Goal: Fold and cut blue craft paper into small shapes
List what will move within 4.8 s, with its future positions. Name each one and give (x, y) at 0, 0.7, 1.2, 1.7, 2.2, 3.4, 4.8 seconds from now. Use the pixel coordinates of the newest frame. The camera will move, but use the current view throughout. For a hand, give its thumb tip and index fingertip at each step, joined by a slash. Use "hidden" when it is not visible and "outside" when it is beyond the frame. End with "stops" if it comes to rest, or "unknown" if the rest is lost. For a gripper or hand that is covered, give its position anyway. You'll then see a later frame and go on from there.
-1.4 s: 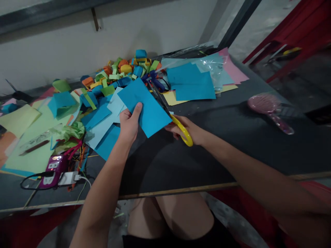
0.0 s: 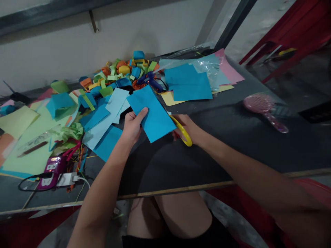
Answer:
scissors with yellow and red handles: (173, 119) (171, 118) (172, 118) (171, 119) (173, 118) (174, 117) (182, 104)
left hand: (147, 108)/(149, 109) (148, 109)/(151, 111) (151, 110)/(153, 115) (149, 112)/(150, 118) (149, 111)/(150, 117) (152, 110)/(150, 118) (148, 108)/(145, 115)
right hand: (167, 129)/(167, 127) (171, 129)/(169, 128) (168, 125)/(166, 126) (162, 123)/(164, 126) (163, 122)/(162, 126) (163, 121)/(169, 127) (170, 108)/(167, 115)

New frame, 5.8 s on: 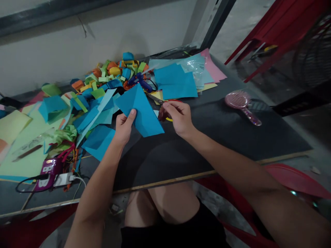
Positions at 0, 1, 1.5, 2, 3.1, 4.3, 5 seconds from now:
blue paper sheet: (140, 111) (141, 103) (138, 103) (142, 102) (132, 96) (133, 98) (134, 99)
left hand: (133, 109)/(131, 119) (152, 125)/(134, 100) (147, 119)/(131, 100) (135, 116)/(136, 116) (126, 114)/(127, 110) (128, 115)/(122, 114) (129, 115)/(123, 114)
right hand: (163, 103)/(161, 116) (148, 115)/(151, 120) (146, 115)/(154, 117) (145, 122)/(156, 121) (156, 113)/(159, 120) (159, 111)/(165, 121) (160, 112)/(166, 122)

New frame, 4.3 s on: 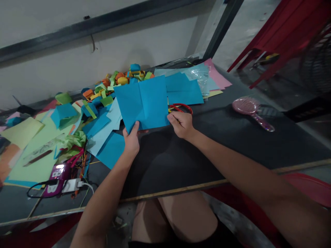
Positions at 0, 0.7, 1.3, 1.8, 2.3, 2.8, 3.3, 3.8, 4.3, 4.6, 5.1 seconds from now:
blue paper sheet: (142, 104) (143, 105) (144, 106) (144, 107) (144, 107) (143, 105) (157, 112) (157, 111) (157, 112) (157, 112) (158, 117)
left hand: (137, 121)/(131, 119) (138, 120)/(131, 119) (137, 121)/(131, 120) (137, 120)/(132, 121) (137, 121)/(132, 121) (137, 120)/(131, 119) (145, 122)/(141, 133) (140, 118)/(141, 123) (140, 119)/(141, 122) (142, 120)/(141, 123) (135, 119)/(144, 118)
right hand: (169, 116)/(175, 126) (169, 117)/(176, 127) (166, 122)/(169, 130) (165, 124)/(169, 130) (167, 123)/(169, 131) (166, 120)/(173, 128) (164, 114)/(165, 114) stops

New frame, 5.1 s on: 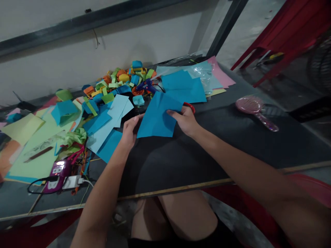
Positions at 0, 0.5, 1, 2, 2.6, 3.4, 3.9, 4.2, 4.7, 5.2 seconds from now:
blue paper sheet: (159, 115) (149, 121) (149, 127) (159, 138) (160, 136) (157, 131) (148, 125) (148, 125) (145, 122) (149, 106)
left hand: (136, 116)/(146, 116) (139, 116)/(140, 115) (144, 123)/(144, 121) (156, 131)/(160, 133) (156, 127)/(157, 128) (150, 122)/(151, 125) (139, 116)/(139, 118) (139, 116)/(139, 116) (134, 115)/(134, 115) (128, 117)/(127, 117)
right hand: (167, 111)/(168, 111) (169, 107)/(164, 109) (160, 134)/(155, 137) (157, 126)/(162, 124) (157, 127)/(159, 114) (159, 133)/(160, 123) (163, 125)/(166, 125) (167, 131)/(167, 128) (165, 120)/(165, 123) (164, 111)/(165, 117)

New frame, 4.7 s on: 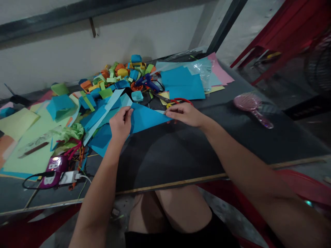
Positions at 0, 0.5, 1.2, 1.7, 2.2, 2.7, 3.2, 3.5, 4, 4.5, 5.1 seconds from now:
blue paper sheet: (143, 118) (148, 102) (144, 102) (144, 101) (145, 100) (149, 109) (151, 115) (154, 116) (154, 118) (148, 112) (145, 112)
left hand: (132, 110)/(132, 110) (126, 112)/(126, 112) (141, 111)/(143, 117) (129, 107)/(130, 111) (118, 105)/(119, 108) (145, 115)/(139, 121) (144, 112)/(143, 124) (145, 115)/(137, 104) (151, 119)/(150, 110) (148, 116)/(138, 101) (147, 117)/(145, 121)
right hand: (164, 116)/(163, 119) (163, 107)/(163, 113) (156, 114)/(157, 120) (157, 112)/(160, 119) (159, 112)/(161, 117) (157, 118)/(155, 115) (157, 117)/(156, 117) (157, 118)/(155, 117) (157, 118)/(156, 116) (153, 125)/(155, 126) (154, 120)/(157, 123)

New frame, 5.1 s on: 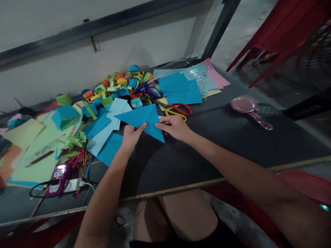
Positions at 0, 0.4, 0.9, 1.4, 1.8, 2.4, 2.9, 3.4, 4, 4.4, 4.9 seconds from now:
blue paper sheet: (145, 119) (142, 117) (137, 115) (132, 114) (154, 129) (154, 114) (140, 113) (133, 112) (132, 112) (128, 114) (151, 126)
left hand: (147, 123)/(145, 128) (145, 121)/(144, 123) (134, 117)/(135, 125) (131, 116)/(132, 124) (153, 131)/(154, 132) (149, 127)/(152, 124) (135, 117)/(136, 125) (128, 115)/(132, 124) (126, 115)/(131, 125) (130, 115)/(133, 123) (154, 136)/(148, 138)
right hand: (154, 127)/(157, 129) (155, 125)/(155, 127) (155, 125)/(154, 125) (155, 133)/(156, 133) (157, 128)/(157, 104) (157, 122)/(157, 122) (155, 130)/(158, 131) (157, 124)/(158, 125) (156, 129)/(158, 129) (156, 132)/(155, 129) (156, 130)/(159, 105)

